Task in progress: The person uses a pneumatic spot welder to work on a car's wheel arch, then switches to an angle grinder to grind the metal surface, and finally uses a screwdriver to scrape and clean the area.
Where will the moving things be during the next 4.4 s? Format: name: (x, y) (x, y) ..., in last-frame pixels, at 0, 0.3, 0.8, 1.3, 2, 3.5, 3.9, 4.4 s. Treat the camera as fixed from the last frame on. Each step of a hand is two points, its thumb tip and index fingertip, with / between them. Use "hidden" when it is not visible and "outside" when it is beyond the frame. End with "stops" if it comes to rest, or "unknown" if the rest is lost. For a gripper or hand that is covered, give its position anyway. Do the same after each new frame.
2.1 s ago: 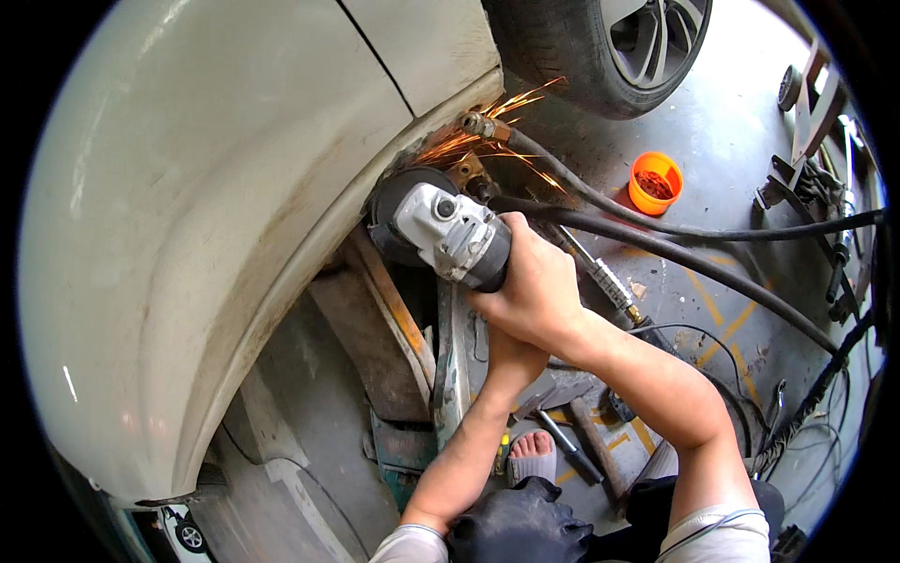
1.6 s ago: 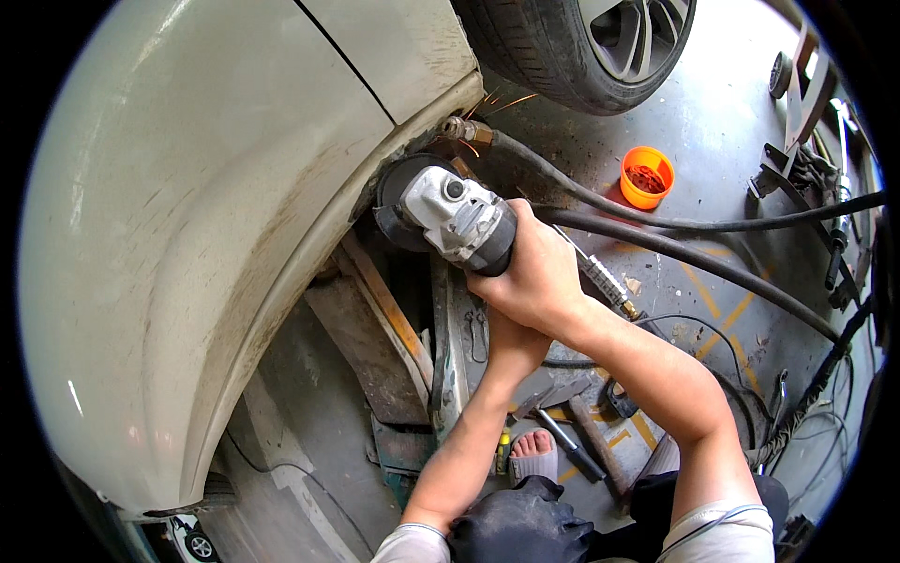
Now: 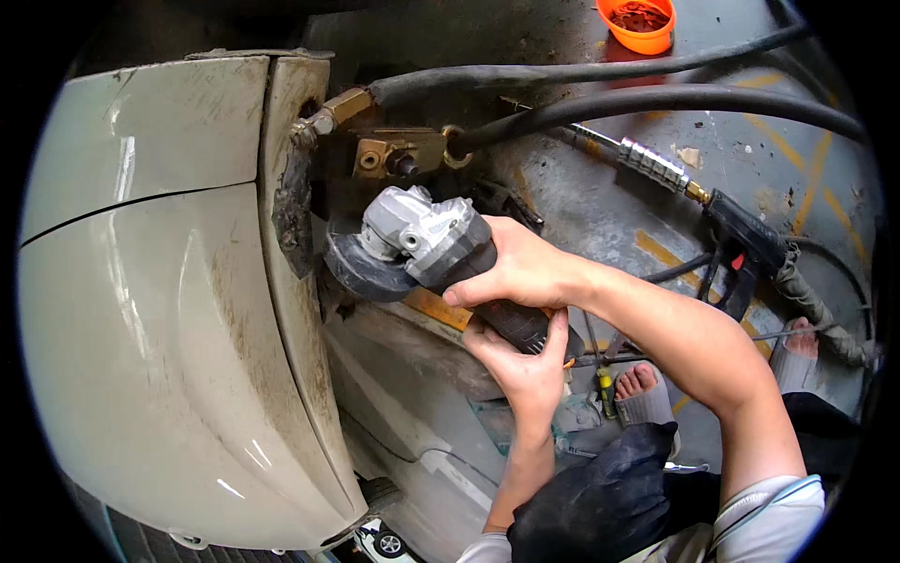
angle grinder with silver head and black body: (453, 253) (429, 245) (425, 239) (500, 257) (482, 289) (777, 149) stops
left hand: (555, 313)/(481, 305) (544, 300)/(466, 295) (545, 297)/(469, 294) (626, 366)/(543, 351) (658, 364)/(634, 339) (701, 397)/(699, 377) (633, 221)/(635, 219) (656, 322)/(650, 315)
right hand: (452, 297)/(440, 260) (431, 289)/(421, 254) (427, 290)/(410, 242) (495, 319)/(484, 265) (523, 350)/(532, 274) (795, 179)/(804, 142) (773, 303)/(775, 299) (742, 334)/(755, 312)

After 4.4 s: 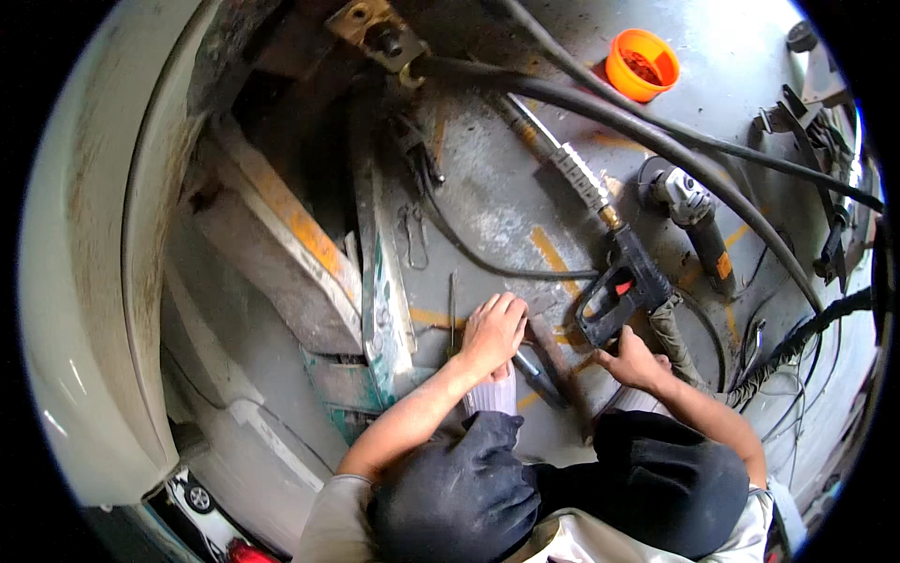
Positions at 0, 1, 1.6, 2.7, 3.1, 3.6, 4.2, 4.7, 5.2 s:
screwdriver with yellow and green handle: (453, 338) (448, 355) (452, 375) (354, 189) (361, 170) (338, 182) (377, 159) (337, 202) (335, 203)
left hand: (522, 318)/(518, 310) (472, 315)/(468, 319) (391, 334)/(436, 349) (288, 48)/(333, 40) (304, 47)/(331, 41) (281, 43)/(320, 28) (319, 30)/(355, 27) (275, 43)/(313, 36) (280, 45)/(320, 40)
right hand: (601, 353)/(616, 339) (470, 270)/(479, 255) (516, 226)/(507, 223) (419, 291)/(382, 209) (405, 298)/(390, 184) (343, 347)/(349, 201) (387, 313)/(385, 189) (437, 296)/(355, 230) (409, 313)/(350, 221)

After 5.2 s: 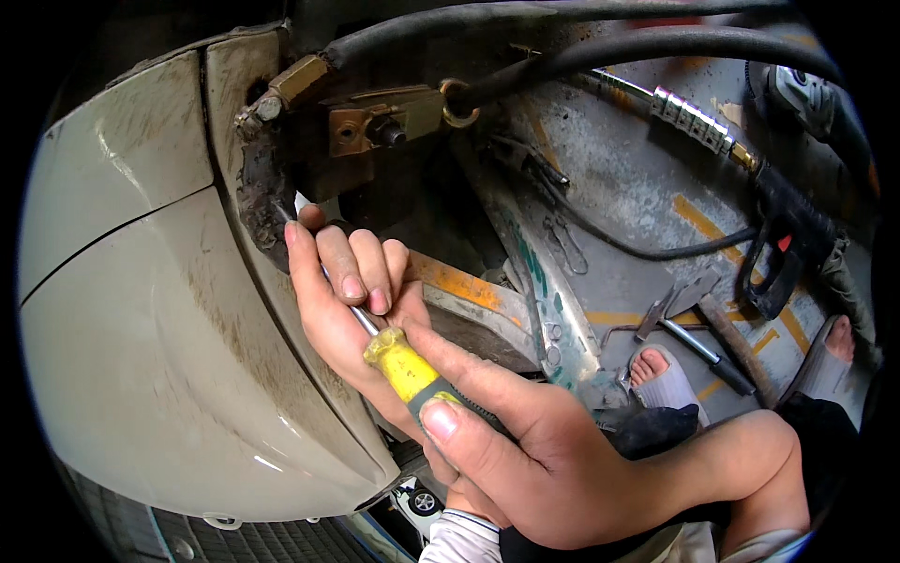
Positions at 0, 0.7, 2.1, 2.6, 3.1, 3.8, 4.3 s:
screwdriver with yellow and green handle: (380, 339) (389, 335) (406, 325) (403, 335) (420, 323) (480, 179) (449, 144)
left hand: (293, 225)/(314, 205) (291, 225)/(317, 210) (317, 221)/(352, 202) (297, 230)/(344, 194) (293, 229)/(328, 204) (311, 161)/(369, 123) (287, 141)/(298, 106)
right hand: (436, 420)/(407, 337) (453, 412)/(430, 324) (456, 386)/(436, 299) (456, 401)/(436, 326) (481, 389)/(457, 316) (641, 203)/(492, 201) (640, 157)/(475, 161)

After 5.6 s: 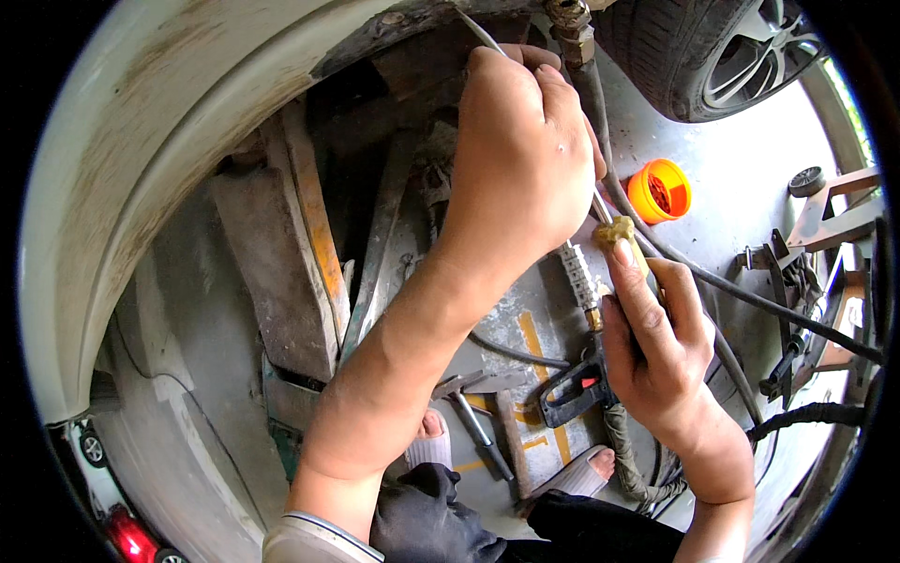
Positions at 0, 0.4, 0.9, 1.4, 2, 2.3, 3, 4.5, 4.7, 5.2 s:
screwdriver with yellow and green handle: (610, 225) (607, 193) (518, 241) (479, 257) (451, 248) (415, 266) (440, 265) (473, 254) (459, 260) (475, 248)
left hand: (565, 74)/(570, 82) (540, 52)/(551, 54) (501, 75)/(519, 78) (486, 80)/(515, 90) (451, 66)/(483, 87) (437, 62)/(456, 87) (435, 62)/(489, 83) (455, 71)/(470, 111) (459, 73)/(478, 113) (466, 72)/(484, 113)
right hand: (618, 305)/(610, 245) (660, 275)/(644, 205) (532, 348)/(556, 263) (517, 375)/(517, 272) (524, 318)/(453, 259) (467, 330)/(398, 327) (503, 318)/(423, 291) (507, 283)/(458, 333) (475, 290)/(455, 373) (457, 315)/(494, 245)

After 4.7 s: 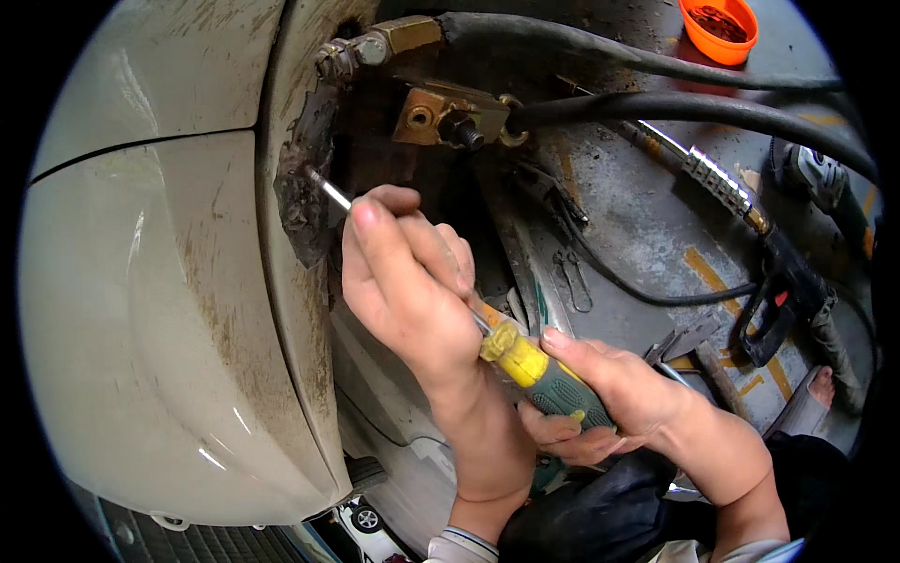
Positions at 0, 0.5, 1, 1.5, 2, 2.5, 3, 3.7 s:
screwdriver with yellow and green handle: (492, 335) (512, 306) (487, 329) (463, 339) (470, 337) (464, 381) (443, 364) (462, 372)
left hand: (358, 203)/(420, 190) (373, 178)/(435, 173) (372, 190)/(434, 177) (367, 189)/(425, 192) (361, 188)/(423, 181) (355, 246)/(416, 236) (373, 292)/(434, 260) (476, 415)/(525, 378)
right hand: (555, 325)/(557, 416) (543, 361)/(536, 285) (560, 357)/(498, 364) (520, 369)/(475, 344) (533, 352)/(501, 423) (524, 403)/(478, 388) (479, 385)/(453, 362) (382, 303)/(360, 228)

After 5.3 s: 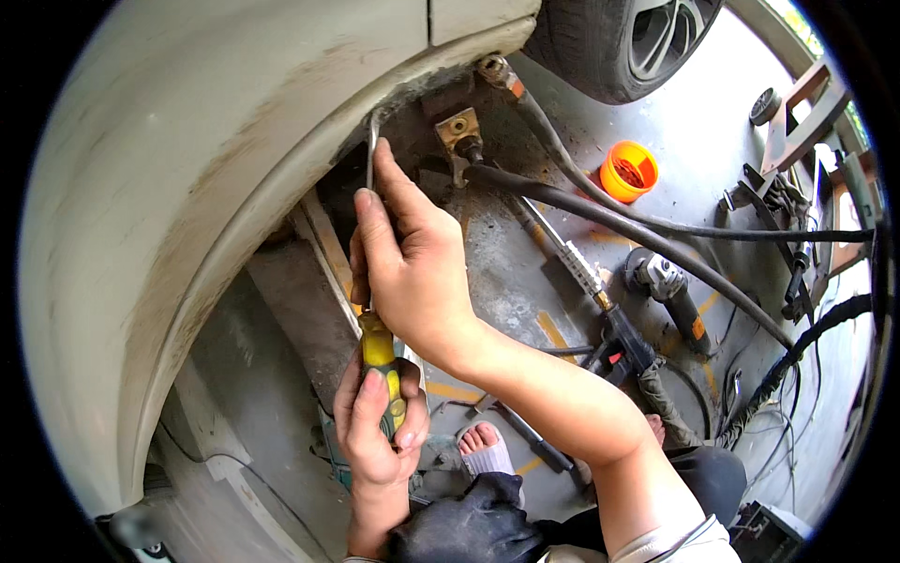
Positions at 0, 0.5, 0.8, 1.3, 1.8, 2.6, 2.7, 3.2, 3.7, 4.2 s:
screwdriver with yellow and green handle: (371, 312) (402, 328) (416, 334) (388, 325) (357, 317) (359, 323) (337, 317) (377, 328) (352, 304) (382, 326)
left hand: (364, 372)/(389, 331) (371, 371)/(413, 422) (397, 383)/(452, 431) (408, 395)/(394, 337) (380, 386)/(339, 331) (368, 394)/(344, 343) (351, 378)/(306, 325) (369, 387)/(387, 339) (354, 363)/(333, 315) (388, 377)/(398, 344)
right hand: (361, 203)/(373, 148) (383, 214)/(396, 154) (390, 212)/(396, 164) (377, 206)/(382, 158) (368, 193)/(383, 138) (363, 200)/(387, 138) (358, 192)/(379, 135) (365, 194)/(380, 145) (365, 162)/(362, 143) (381, 177)/(378, 142)

